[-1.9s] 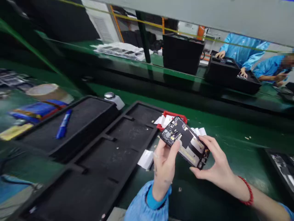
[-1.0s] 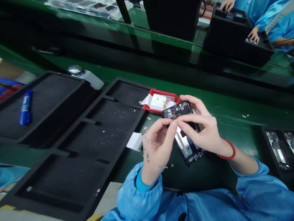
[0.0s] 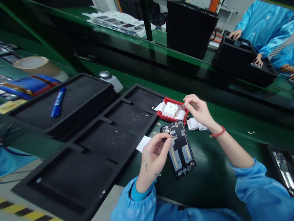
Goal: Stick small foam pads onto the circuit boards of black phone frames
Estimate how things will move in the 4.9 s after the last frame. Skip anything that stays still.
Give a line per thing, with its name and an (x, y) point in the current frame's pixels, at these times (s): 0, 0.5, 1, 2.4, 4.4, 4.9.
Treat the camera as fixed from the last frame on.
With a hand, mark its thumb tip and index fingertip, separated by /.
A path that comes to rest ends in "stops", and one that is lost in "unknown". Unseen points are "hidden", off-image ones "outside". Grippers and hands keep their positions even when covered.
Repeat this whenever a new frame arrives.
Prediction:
black phone frame with circuit board: (178, 149) (182, 151) (192, 148) (194, 142) (195, 153) (193, 152)
left hand: (174, 138)/(172, 139) (174, 135)/(170, 123) (184, 138)/(181, 125) (189, 139)/(183, 123) (195, 132)/(194, 118) unknown
right hand: (184, 105)/(184, 110) (186, 109)/(184, 110) (190, 141)/(192, 143) (193, 139)/(195, 140) (191, 152)/(189, 162) (189, 152)/(180, 158)

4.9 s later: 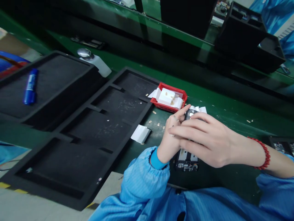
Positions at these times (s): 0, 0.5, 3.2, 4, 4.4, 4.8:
black phone frame with circuit board: (190, 141) (188, 140) (196, 132) (194, 124) stops
right hand: (184, 143)/(175, 149) (184, 136)/(184, 144) (193, 136)/(201, 140) (196, 138)/(197, 140) (197, 136)/(194, 143) (195, 141)/(197, 140)

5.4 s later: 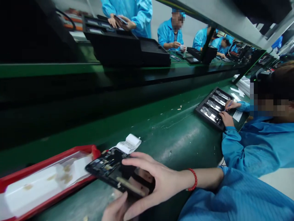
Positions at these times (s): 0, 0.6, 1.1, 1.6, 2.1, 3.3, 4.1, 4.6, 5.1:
black phone frame with circuit board: (120, 172) (171, 130) (166, 136) (156, 148) (131, 177) stops
right hand: (126, 219)/(120, 163) (171, 138)/(173, 123) outside outside outside/(85, 194) outside (41, 178)/(29, 192) outside unknown

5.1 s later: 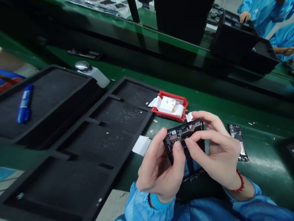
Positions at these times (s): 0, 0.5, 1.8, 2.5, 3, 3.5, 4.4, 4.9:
black phone frame with circuit board: (186, 150) (186, 143) (196, 149) (207, 147) (200, 161) (199, 144) (200, 135) (200, 134)
left hand: (173, 141)/(163, 128) (176, 140)/(160, 128) (180, 133)/(171, 114) (200, 150)/(206, 151) (204, 152)/(203, 143) (191, 145)/(198, 126) (198, 140)/(198, 114) (193, 137)/(197, 115)
right hand: (186, 138)/(187, 144) (187, 138)/(188, 144) (191, 127)/(197, 121) (194, 148)/(195, 155) (195, 151)/(203, 159) (191, 136)/(197, 140) (194, 144)/(203, 149) (194, 141)/(201, 147)

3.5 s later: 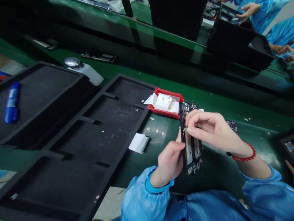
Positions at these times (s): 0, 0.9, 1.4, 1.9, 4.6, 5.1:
black phone frame with circuit board: (191, 138) (189, 130) (189, 130) (182, 127) (205, 134) (207, 132)
left hand: (185, 140)/(193, 121) (191, 134)/(192, 109) (187, 132)/(191, 110) (180, 134)/(184, 115) (198, 140)/(203, 123) unknown
right hand: (185, 132)/(190, 135) (188, 139)/(196, 143) (187, 135)/(194, 141) (185, 138)/(186, 143) (214, 142)/(211, 138) (216, 143)/(213, 125)

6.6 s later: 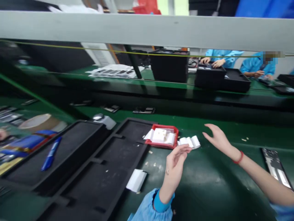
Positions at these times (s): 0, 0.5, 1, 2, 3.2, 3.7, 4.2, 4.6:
black phone frame with circuit board: (144, 110) (145, 110) (170, 150) (177, 155) (168, 167) (166, 163) (167, 161) (169, 159)
left hand: (188, 151)/(189, 146) (159, 155)/(164, 152) (165, 149)/(169, 145) (174, 158)/(178, 155) (164, 160)/(156, 147) (164, 160)/(155, 147) (163, 160)/(152, 149) (166, 160)/(155, 150)
right hand: (203, 131)/(203, 126) (150, 111)/(151, 108) (180, 167)/(185, 143) (175, 150)/(175, 152) (176, 151)/(173, 153) (170, 159)/(171, 163) (171, 157)/(171, 161) (172, 156)/(171, 160)

